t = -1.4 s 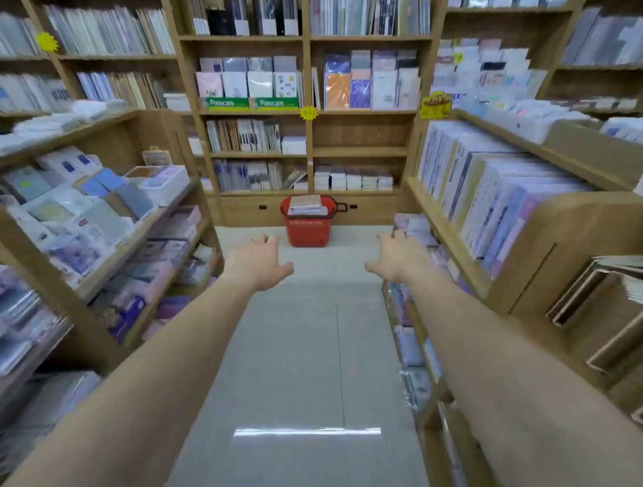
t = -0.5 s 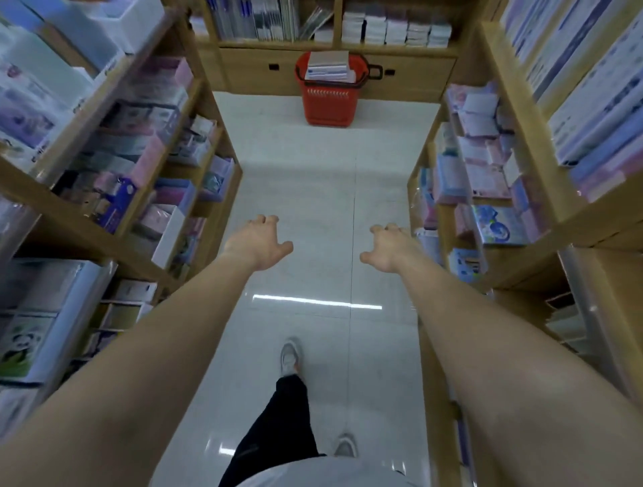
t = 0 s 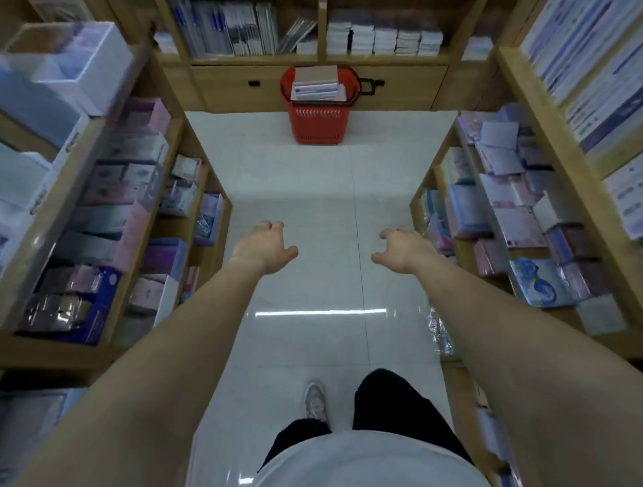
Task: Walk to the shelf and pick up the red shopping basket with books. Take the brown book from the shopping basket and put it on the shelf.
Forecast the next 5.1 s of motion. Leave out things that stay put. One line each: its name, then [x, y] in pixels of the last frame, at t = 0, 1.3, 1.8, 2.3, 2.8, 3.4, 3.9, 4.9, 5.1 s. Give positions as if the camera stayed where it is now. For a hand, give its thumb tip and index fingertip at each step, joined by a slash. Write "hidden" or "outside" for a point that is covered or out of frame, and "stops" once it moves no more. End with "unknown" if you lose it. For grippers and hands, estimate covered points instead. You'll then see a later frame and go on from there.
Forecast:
stack of brown notebooks: [315, 76] [315, 76] [315, 76] [315, 76] [315, 76] [316, 78] [319, 78] [333, 82] [333, 80]
left hand: [295, 246]/[278, 222] [319, 38]/[310, 35] [328, 11]/[319, 12] [323, 4]/[313, 10] [295, 34]/[287, 42] [318, 74]/[313, 87] [320, 78]/[315, 88] [333, 81]/[329, 92] [333, 75]/[328, 89]
right hand: [374, 256]/[385, 236] [368, 38]/[375, 40] [371, 13]/[376, 17] outside/[356, 4] [319, 20]/[319, 23] [322, 73]/[319, 74] [325, 72]/[324, 75] [338, 73]/[339, 81] [338, 77]/[338, 81]

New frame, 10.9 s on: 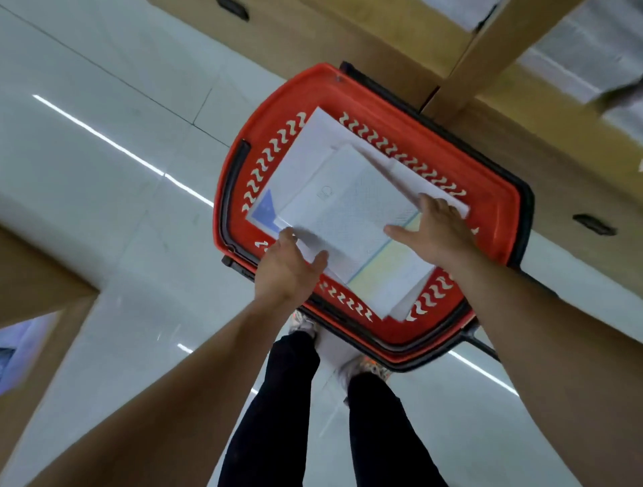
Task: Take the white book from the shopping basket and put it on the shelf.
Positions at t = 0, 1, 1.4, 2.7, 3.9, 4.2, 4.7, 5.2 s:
stack of white notebooks with yellow stripe: [357, 229] [369, 223] [357, 221] hidden hidden hidden hidden hidden
left hand: [325, 251]/[299, 236] [359, 247]/[322, 228] [341, 238]/[314, 219] unknown
right hand: [384, 225]/[423, 195] [383, 231]/[399, 209] [374, 232]/[389, 214] unknown

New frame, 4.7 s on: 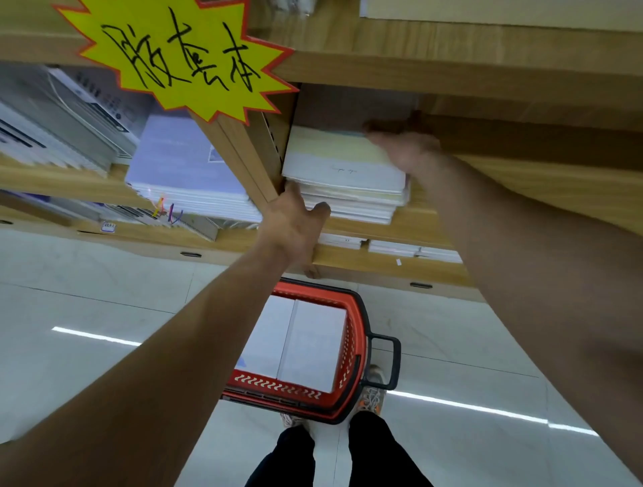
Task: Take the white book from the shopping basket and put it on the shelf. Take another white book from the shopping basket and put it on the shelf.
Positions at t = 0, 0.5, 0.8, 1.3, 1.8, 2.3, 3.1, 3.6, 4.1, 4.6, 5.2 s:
stack of white notebooks with blue triangle: [263, 336] [263, 336] [263, 336] [263, 336] [263, 336] [263, 336] [263, 327] [260, 327] [219, 344] [216, 361] [304, 347]
left hand: [321, 202]/[305, 200] [316, 217]/[297, 183] [331, 221]/[305, 186] [311, 237]/[299, 207] [214, 366]/[206, 348] [240, 354]/[225, 338] [256, 333]/[236, 319] [254, 336]/[241, 315] [209, 350]/[198, 337] [202, 367]/[183, 353] [284, 352]/[266, 318]
right hand: [366, 114]/[395, 119] [373, 151]/[394, 142] [373, 146]/[394, 143] [370, 172]/[388, 161] [299, 350]/[319, 316] [279, 349]/[289, 321] [283, 343]/[293, 317] [283, 343]/[293, 317] [242, 353]/[251, 341] [229, 365]/[241, 349] [320, 348]/[335, 330]

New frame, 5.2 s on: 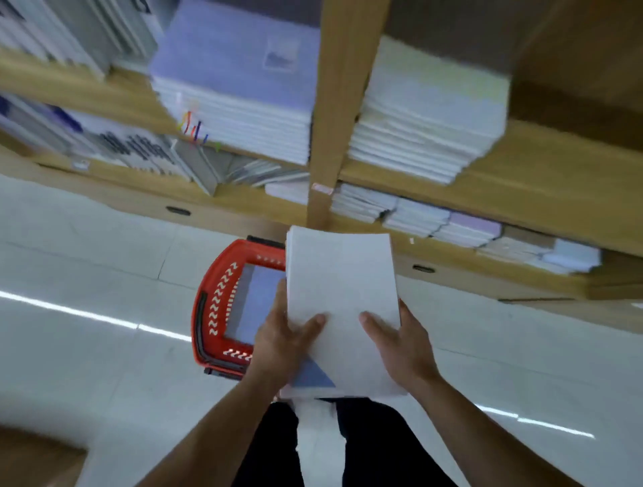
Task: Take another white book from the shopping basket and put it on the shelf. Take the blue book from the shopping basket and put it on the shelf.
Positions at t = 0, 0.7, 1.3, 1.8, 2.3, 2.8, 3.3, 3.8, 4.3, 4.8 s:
stack of white notebooks with blue triangle: [342, 311] [580, 231] [556, 155] [550, 126] [566, 122] [545, 160] stops
left hand: [327, 314]/[298, 277] [558, 235]/[529, 200] [543, 175]/[502, 154] [532, 149]/[499, 124] [543, 162]/[497, 129] [313, 325]/[289, 285] [243, 327]/[225, 306] [259, 300]/[236, 290] [251, 300]/[239, 291] [257, 305]/[248, 287]
right hand: [363, 313]/[375, 296] [619, 247]/[620, 238] [583, 178]/[586, 173] [565, 149]/[583, 135] [572, 173]/[605, 160] [381, 332]/[401, 293] [285, 318]/[295, 289] [286, 300]/[298, 276] stops

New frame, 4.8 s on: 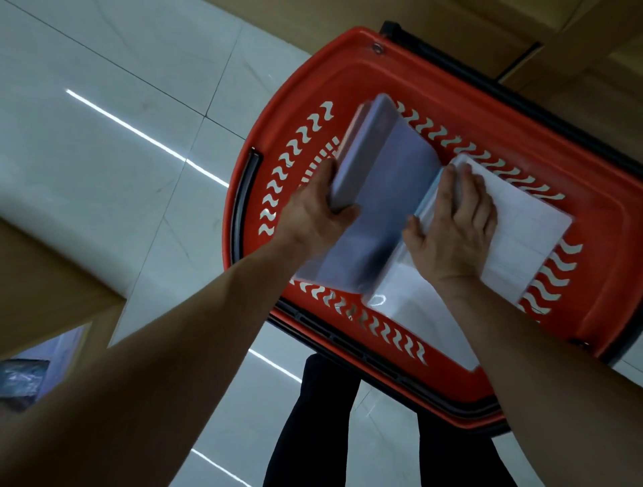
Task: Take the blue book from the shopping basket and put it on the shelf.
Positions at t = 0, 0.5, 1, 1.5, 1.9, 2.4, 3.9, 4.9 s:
stack of blue notebooks with gray spine: [370, 196] [230, 227] [201, 266] [203, 290] hidden hidden hidden hidden
left hand: [357, 209]/[345, 166] [188, 244]/[150, 181] [159, 289]/[148, 264] [177, 304]/[130, 262] unknown
right hand: [411, 214]/[456, 170] [277, 252]/[323, 192] [225, 277]/[288, 210] [228, 279]/[289, 216] unknown

